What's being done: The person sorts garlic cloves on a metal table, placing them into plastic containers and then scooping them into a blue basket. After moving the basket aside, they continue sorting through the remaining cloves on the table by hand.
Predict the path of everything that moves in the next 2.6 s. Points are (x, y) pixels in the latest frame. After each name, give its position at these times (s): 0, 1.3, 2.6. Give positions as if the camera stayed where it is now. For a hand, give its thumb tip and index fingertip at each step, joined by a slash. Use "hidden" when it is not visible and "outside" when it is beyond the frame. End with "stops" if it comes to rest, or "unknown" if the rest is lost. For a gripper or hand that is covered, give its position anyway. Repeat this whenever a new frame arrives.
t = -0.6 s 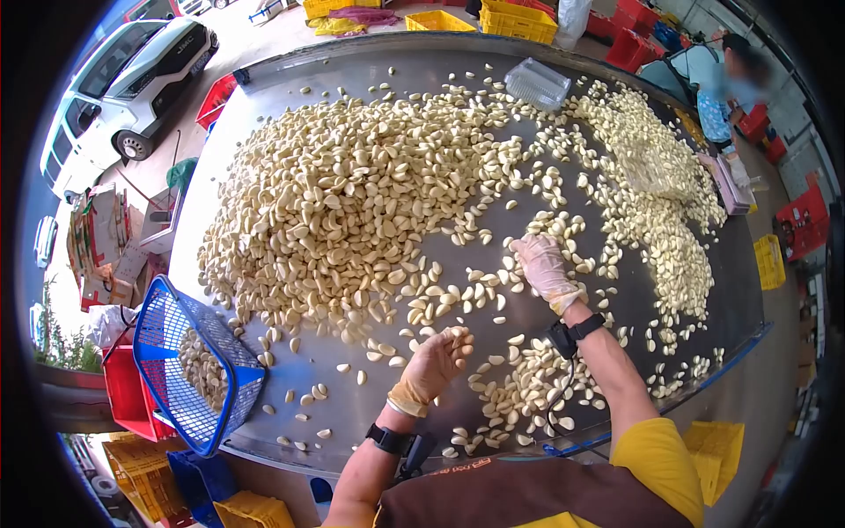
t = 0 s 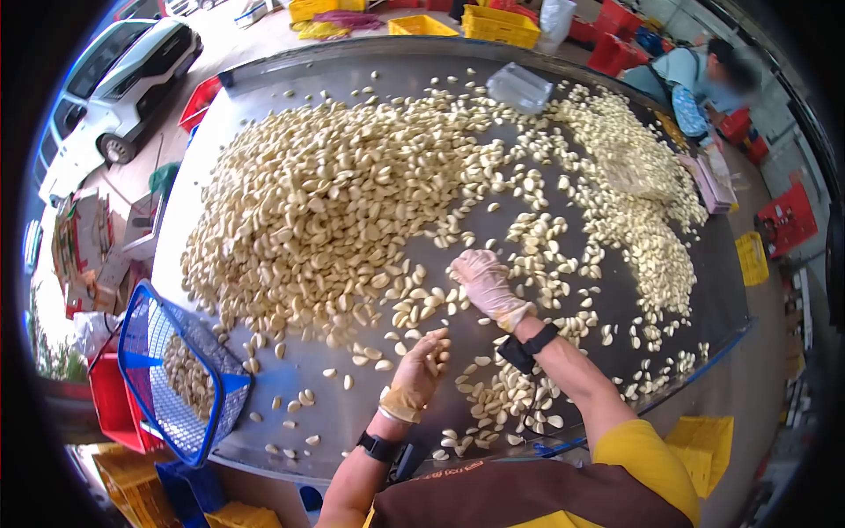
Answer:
left hand: (432, 337)/(444, 331) (426, 335)/(441, 327) (161, 357)/(132, 344)
right hand: (459, 273)/(457, 267) (558, 214)/(558, 204) (392, 308)/(376, 308)

